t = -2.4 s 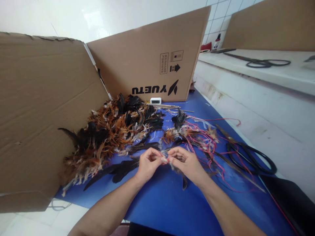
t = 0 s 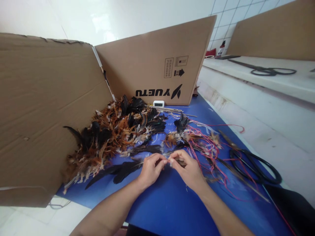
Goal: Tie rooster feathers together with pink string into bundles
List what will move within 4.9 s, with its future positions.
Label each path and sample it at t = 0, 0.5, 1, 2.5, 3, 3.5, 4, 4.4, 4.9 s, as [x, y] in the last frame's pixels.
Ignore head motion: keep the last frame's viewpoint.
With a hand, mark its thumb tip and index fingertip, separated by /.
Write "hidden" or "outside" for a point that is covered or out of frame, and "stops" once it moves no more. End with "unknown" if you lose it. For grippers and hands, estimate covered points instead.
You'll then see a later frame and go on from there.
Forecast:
small brown feather bundle: [178, 161] [172, 150] [170, 153] [172, 155] [171, 156] [169, 156] [169, 159] [170, 162] [171, 162]
left hand: [167, 160]/[168, 164] [160, 152]/[160, 155] [162, 153]/[162, 157] [168, 159]/[168, 162] [168, 163]/[169, 165] [167, 159]/[168, 164] [169, 161]/[169, 164] [172, 166]/[167, 163] [174, 170]/[173, 170]
right hand: [171, 159]/[172, 159] [172, 155]/[171, 153] [165, 161]/[165, 156] [171, 159]/[175, 161] [171, 160]/[174, 163] [172, 160]/[171, 162] [174, 161]/[174, 164] [175, 162]/[173, 167] [174, 164]/[172, 168]

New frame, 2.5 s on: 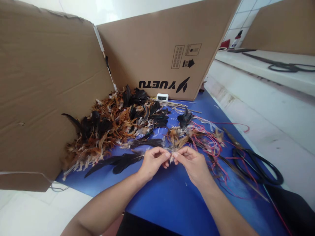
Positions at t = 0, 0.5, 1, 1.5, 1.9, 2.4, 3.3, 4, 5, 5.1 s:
small brown feather bundle: [174, 150] [173, 151] [172, 151] [172, 154] [172, 157] [174, 157] [174, 156] [170, 162] [176, 169] [176, 169]
left hand: [171, 153]/[170, 157] [171, 157]/[171, 159] [170, 154]/[170, 158] [171, 155]/[170, 159] [174, 161]/[168, 157] [177, 165]/[174, 165] [175, 162]/[171, 161] [171, 162]/[168, 160] [170, 158]/[167, 157] [169, 157]/[167, 156]
right hand: [174, 154]/[177, 156] [173, 154]/[176, 158] [174, 155]/[173, 156] [177, 156]/[176, 159] [177, 157]/[175, 161] [176, 159]/[174, 163] [174, 160]/[174, 166] [174, 161]/[168, 158] [170, 158]/[169, 161] [169, 158]/[168, 160]

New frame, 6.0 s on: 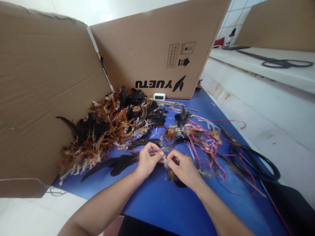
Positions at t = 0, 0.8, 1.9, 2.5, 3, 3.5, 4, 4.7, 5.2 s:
small brown feather bundle: [171, 173] [165, 170] [151, 157] [78, 152] [79, 148] hidden hidden hidden hidden
long black feather bundle: [115, 163] [115, 163] [115, 163] [115, 163] [115, 163] [123, 160] [125, 161] [154, 129] [161, 122]
slender black feather bundle: [147, 142] [147, 142] [147, 142] [147, 142] [147, 142] [147, 142] [147, 142] [147, 142] [143, 136]
left hand: [166, 152]/[159, 151] [162, 149]/[155, 148] [139, 167]/[143, 166] [66, 158]/[70, 157] [73, 156]/[72, 155] [131, 165]/[133, 159] [130, 162]/[130, 163] [131, 145]/[131, 142] [131, 141]/[131, 142]
right hand: [169, 160]/[169, 162] [164, 159]/[165, 161] [169, 158]/[166, 156] [165, 163]/[163, 161] [163, 164]/[163, 164] [164, 164]/[162, 163] [163, 162]/[160, 159] [175, 149]/[171, 149] [178, 146]/[175, 147]

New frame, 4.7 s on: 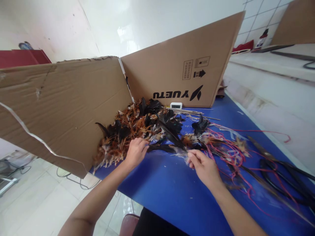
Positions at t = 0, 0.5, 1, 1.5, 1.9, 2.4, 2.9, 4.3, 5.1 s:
long black feather bundle: [170, 134] [176, 129] [188, 128] [193, 127] [214, 120] [221, 120] [188, 119] [125, 145] [125, 145]
slender black feather bundle: [160, 148] [159, 141] [150, 134] [157, 134] [179, 121] [183, 115] [182, 128] hidden hidden
left hand: [148, 147]/[149, 144] [148, 144]/[148, 145] [149, 139]/[147, 141] [158, 147]/[156, 141] [178, 133]/[179, 133] [185, 126]/[183, 127] [188, 141]/[188, 145] [155, 141]/[157, 135] [172, 140]/[173, 133]
right hand: [189, 154]/[186, 154] [192, 151]/[189, 153] [188, 152]/[189, 155] [189, 151]/[191, 154] [201, 147]/[203, 149] [202, 146]/[206, 146] [182, 156]/[185, 155] [169, 168]/[166, 160] [172, 164]/[171, 163]

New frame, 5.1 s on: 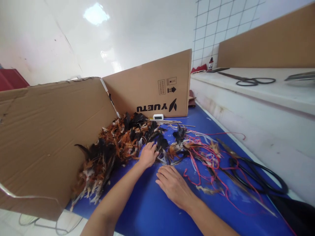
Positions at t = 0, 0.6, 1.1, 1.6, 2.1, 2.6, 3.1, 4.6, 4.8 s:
short broad black feather bunch: [180, 135] [181, 133] [175, 133] [167, 133] [173, 146] [174, 144] [182, 146] [191, 148] [191, 147]
small black feather tuft: hidden hidden hidden hidden [161, 143] [161, 144] [160, 149] [159, 160] [159, 161]
left hand: [157, 152]/[158, 146] [184, 141]/[178, 141] [171, 138]/[170, 139] [168, 142]/[161, 141] [172, 156]/[166, 151] [173, 160]/[168, 154] [173, 162]/[171, 159] [166, 165]/[169, 167] [170, 166]/[169, 171]
right hand: [158, 179]/[157, 178] [156, 186]/[160, 187] [156, 185]/[160, 187] [169, 167]/[167, 168] [175, 160]/[175, 151] [177, 159]/[174, 158] [175, 156]/[175, 160] [179, 154]/[183, 162] [178, 154]/[181, 161]

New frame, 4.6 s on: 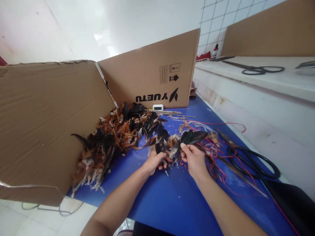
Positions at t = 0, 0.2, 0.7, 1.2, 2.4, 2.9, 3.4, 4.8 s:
short broad black feather bunch: [192, 137] [192, 137] [192, 119] [173, 125] stops
small black feather tuft: [159, 149] [160, 150] [149, 140] [152, 141] [152, 144] stops
left hand: [167, 154]/[170, 156] [171, 155]/[170, 160] [155, 145]/[153, 141] [153, 145]/[146, 133] [163, 149]/[167, 153] [171, 158]/[174, 158] [173, 159]/[173, 160] [169, 155]/[169, 147]
right hand: [181, 143]/[184, 151] [179, 144]/[181, 150] [178, 129]/[181, 133] [175, 150]/[169, 149] [177, 153]/[177, 151] [177, 155]/[175, 153] [182, 150]/[181, 147] [172, 155]/[177, 161]

